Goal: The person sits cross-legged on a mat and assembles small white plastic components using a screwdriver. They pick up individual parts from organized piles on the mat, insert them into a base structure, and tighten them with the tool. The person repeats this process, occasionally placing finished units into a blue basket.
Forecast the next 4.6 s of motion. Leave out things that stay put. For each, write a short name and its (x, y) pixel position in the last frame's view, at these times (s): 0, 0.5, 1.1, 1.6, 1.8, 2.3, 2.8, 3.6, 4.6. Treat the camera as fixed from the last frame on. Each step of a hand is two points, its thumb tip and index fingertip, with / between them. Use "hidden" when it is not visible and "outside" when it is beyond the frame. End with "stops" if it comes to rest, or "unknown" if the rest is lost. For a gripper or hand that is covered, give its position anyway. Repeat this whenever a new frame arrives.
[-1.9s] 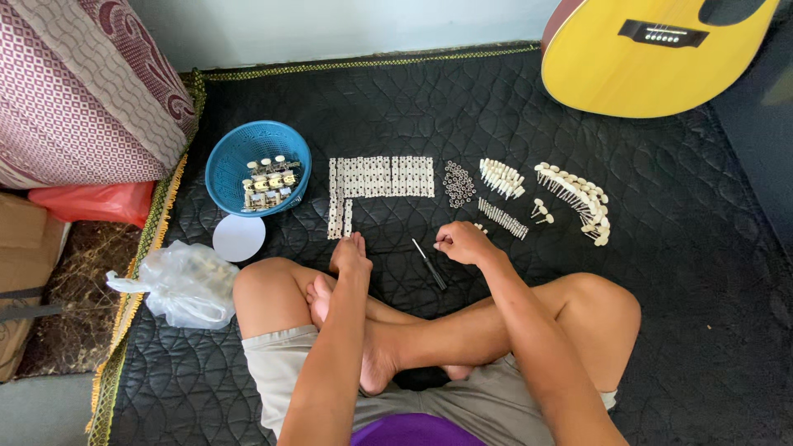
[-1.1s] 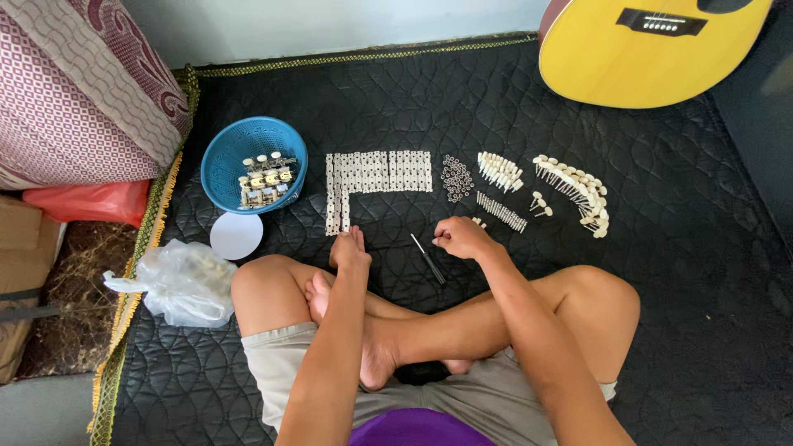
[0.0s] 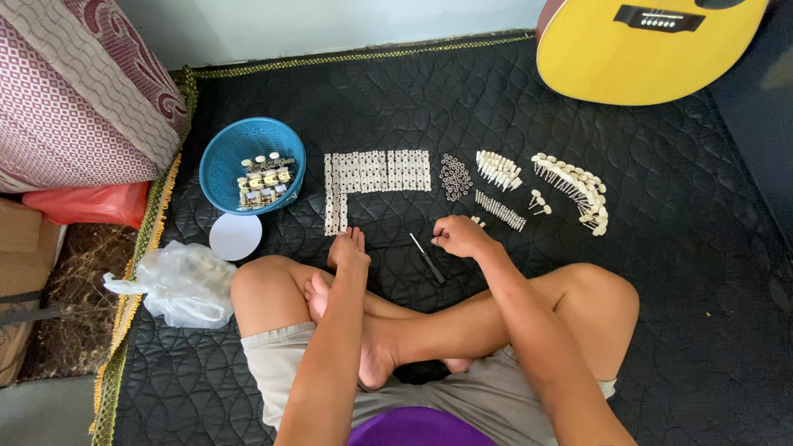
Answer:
left hand: (341, 234)/(340, 235) (342, 234)/(345, 235) (341, 235)/(347, 236) (339, 235)/(349, 231) (337, 235)/(347, 233) (342, 235)/(345, 237) (355, 216)/(360, 225) (343, 209)/(339, 204) (326, 206)/(331, 202)
right hand: (434, 242)/(433, 238) (435, 243)/(434, 238) (434, 242)/(434, 237) (434, 243)/(433, 238) (434, 243)/(433, 238) (435, 243)/(433, 238) (437, 242)/(435, 237) (281, 159)/(271, 154) (283, 155)/(279, 158)

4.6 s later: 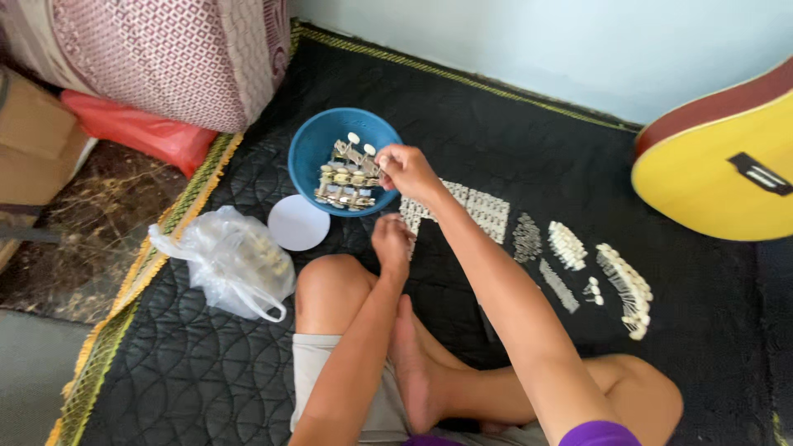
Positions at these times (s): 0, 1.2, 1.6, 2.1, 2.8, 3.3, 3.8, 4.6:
guitar tuner strip with three white knobs: (359, 156) (476, 273) (475, 274) (479, 274) (476, 278) (478, 281) (478, 288) (484, 298)
left hand: (393, 219)/(399, 215) (471, 267)/(479, 266) (471, 266)/(479, 265) (479, 280)/(481, 263) (482, 286)/(485, 271) (478, 283)/(476, 277) (482, 287)/(482, 265) (487, 289)/(491, 269)
right hand: (383, 157)/(376, 158) (494, 292)/(488, 284) (492, 295)/(487, 286) (494, 295)/(492, 280) (494, 287)/(491, 273) (485, 294)/(485, 285) (485, 293)/(485, 284) (497, 289)/(497, 277)

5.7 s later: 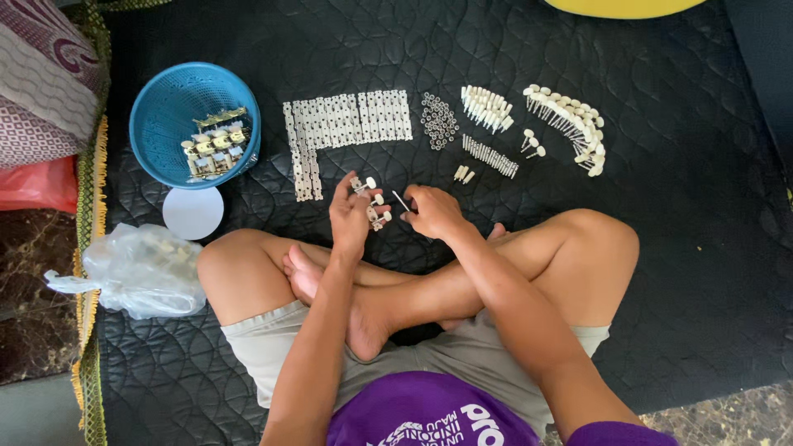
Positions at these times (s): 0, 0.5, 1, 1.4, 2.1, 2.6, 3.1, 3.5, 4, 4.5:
guitar tuner strip with three white knobs: (370, 203) (371, 199) (372, 196) (373, 195) (373, 194) (379, 195) (372, 195) (372, 195) (372, 196) (361, 188)
black-handled screwdriver: (409, 208) (410, 191) (393, 203) (394, 204) (395, 210) (401, 208) (396, 216) (392, 214) stops
left hand: (364, 193)/(356, 172) (365, 189)/(363, 173) (371, 191)/(369, 171) (372, 191)/(372, 174) (377, 192)/(379, 179) (379, 196)/(380, 176) (382, 194)/(384, 185) (379, 194)/(383, 187) (378, 197)/(381, 190) (376, 185)/(375, 177)
right hand: (403, 215)/(405, 198) (416, 207)/(412, 191) (395, 210)/(384, 197) (396, 210)/(386, 198) (396, 209)/(388, 211) (406, 202)/(397, 200) (398, 214)/(388, 219) (396, 211)/(385, 217) (394, 217)/(385, 208) (398, 208)/(383, 203)

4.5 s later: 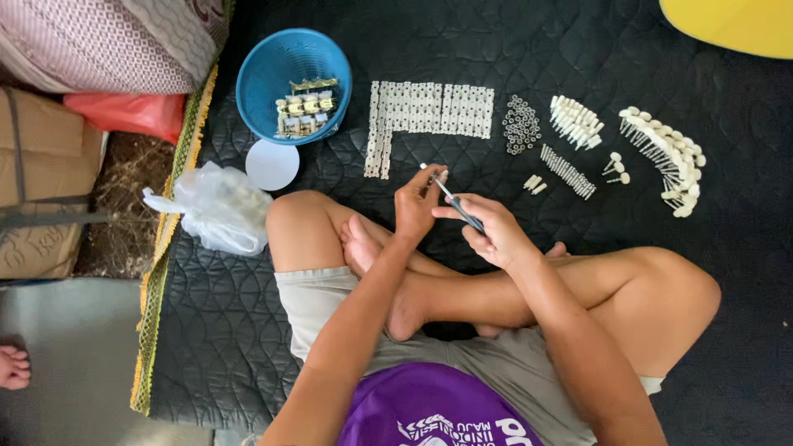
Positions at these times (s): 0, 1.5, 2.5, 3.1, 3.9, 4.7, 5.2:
guitar tuner strip with three white knobs: (430, 177) (447, 189) stops
right hand: (462, 203)/(448, 197) (467, 202)/(467, 186) (470, 200)/(469, 193) (466, 207)/(463, 199) stops

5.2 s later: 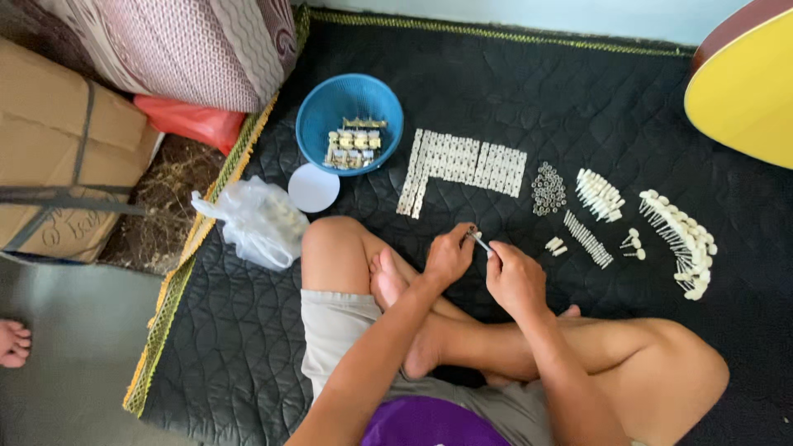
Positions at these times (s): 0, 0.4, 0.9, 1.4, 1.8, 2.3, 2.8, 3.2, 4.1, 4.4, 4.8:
guitar tuner strip with three white knobs: (472, 237) (474, 234) (471, 243) (471, 250) (473, 270) (475, 278) (472, 281) (472, 285) (466, 291) stops
black-handled screwdriver: (489, 250) (491, 251) (503, 248) (491, 270) (494, 275) (499, 283) (502, 289) (499, 283) (491, 269) stops
left hand: (472, 237)/(475, 227) (472, 236)/(476, 226) (474, 234)/(480, 227) (475, 235)/(481, 230) (479, 251)/(485, 245) (488, 264)/(493, 260) (487, 276)/(494, 263) (489, 283)/(500, 274) (483, 286)/(494, 280) (480, 285)/(492, 280) (477, 285)/(491, 274)
right hand: (491, 255)/(489, 246) (489, 262)/(486, 243) (500, 260)/(502, 245) (496, 249)/(499, 247) (490, 252)/(479, 252) (496, 257)/(484, 257) (489, 261)/(485, 261) (490, 266)/(485, 266) (483, 273)/(478, 269) stops

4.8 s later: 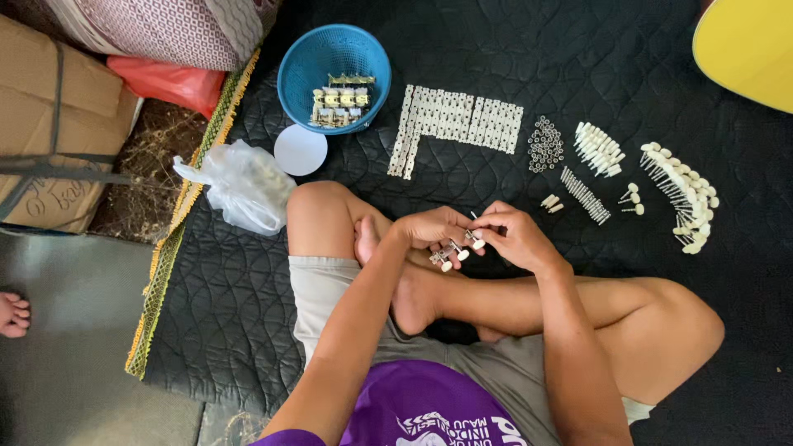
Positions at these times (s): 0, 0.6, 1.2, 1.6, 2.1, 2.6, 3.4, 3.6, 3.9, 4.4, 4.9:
black-handled screwdriver: (487, 230) (489, 231) (490, 234) (490, 233) (487, 231) (499, 246) (499, 249) (499, 250) (500, 251) (494, 245) (497, 238)

